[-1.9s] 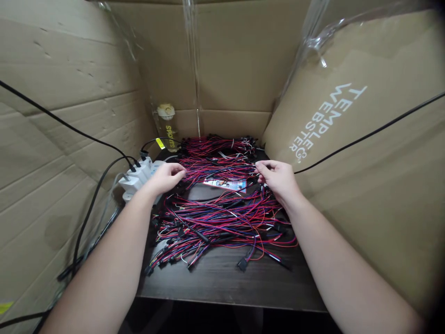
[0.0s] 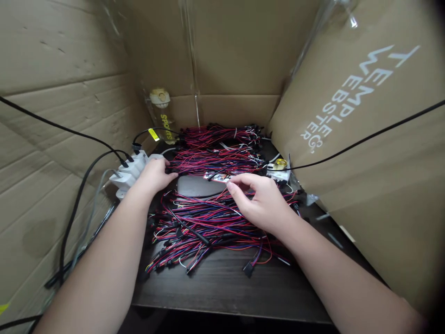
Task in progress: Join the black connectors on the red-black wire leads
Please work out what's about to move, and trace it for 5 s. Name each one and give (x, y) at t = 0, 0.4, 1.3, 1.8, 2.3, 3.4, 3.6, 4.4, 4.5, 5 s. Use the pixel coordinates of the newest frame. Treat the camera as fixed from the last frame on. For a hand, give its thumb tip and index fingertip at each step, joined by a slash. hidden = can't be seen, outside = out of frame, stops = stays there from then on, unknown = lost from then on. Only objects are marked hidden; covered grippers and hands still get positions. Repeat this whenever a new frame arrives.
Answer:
red-black wire lead with black connectors: hidden hidden hidden hidden (211, 195) (229, 187) (226, 183) (207, 177) (216, 170) (226, 164)
left hand: (176, 173)/(169, 166) (177, 166)/(171, 161) (175, 166)/(173, 171) (191, 173)/(183, 183) (196, 170)/(193, 182) (202, 168)/(204, 178) (204, 170)/(202, 176) (161, 137)/(169, 145) (178, 141)/(187, 148) (218, 184)/(229, 175)
right hand: (229, 185)/(225, 189) (228, 185)/(225, 192) (229, 184)/(228, 194) (222, 201)/(221, 202) (225, 192)/(229, 199) (254, 152)/(256, 168) unknown

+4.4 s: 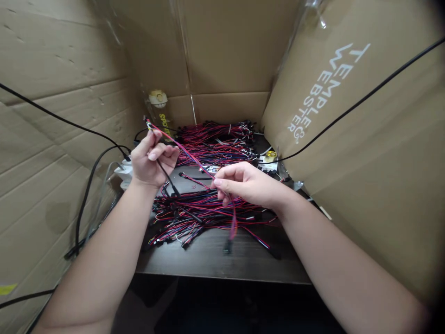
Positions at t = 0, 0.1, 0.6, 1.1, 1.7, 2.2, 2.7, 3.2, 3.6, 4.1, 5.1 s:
red-black wire lead with black connectors: (196, 162) (204, 156) (210, 149) (208, 180) (210, 158) (214, 143) (206, 134) (204, 134) (205, 153) (205, 157) (202, 155)
left hand: (156, 130)/(163, 136) (172, 134)/(180, 140) (204, 166)/(215, 161) (179, 174)/(197, 159) (171, 156)/(182, 146) (193, 144)/(201, 143) (220, 182)/(215, 183) (216, 168)/(213, 172) (207, 158)/(204, 161) (202, 153)/(197, 162) (214, 162)/(212, 168)
right hand: (211, 180)/(215, 190) (212, 180)/(215, 188) (218, 169)/(217, 176) (226, 205)/(235, 206) (229, 177)/(237, 185) (220, 172)/(225, 180) (216, 167)/(212, 173) (211, 168)/(208, 167) (209, 170)/(214, 182) (212, 197)/(210, 192) (215, 169)/(211, 169)

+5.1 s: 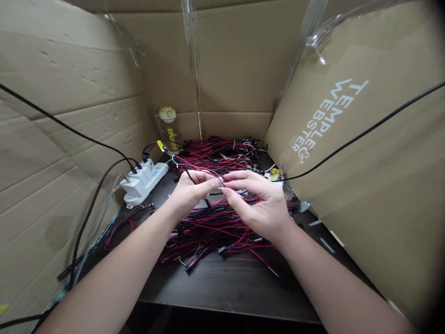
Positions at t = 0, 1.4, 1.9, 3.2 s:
red-black wire lead with black connectors: (212, 174) (216, 185) (214, 188) (215, 192)
left hand: (224, 181)/(220, 187) (215, 185)/(217, 187) (211, 180)/(207, 186) (230, 191)/(217, 192)
right hand: (226, 190)/(222, 190) (223, 196)/(219, 190) (221, 199)/(219, 194) (218, 202)/(219, 197)

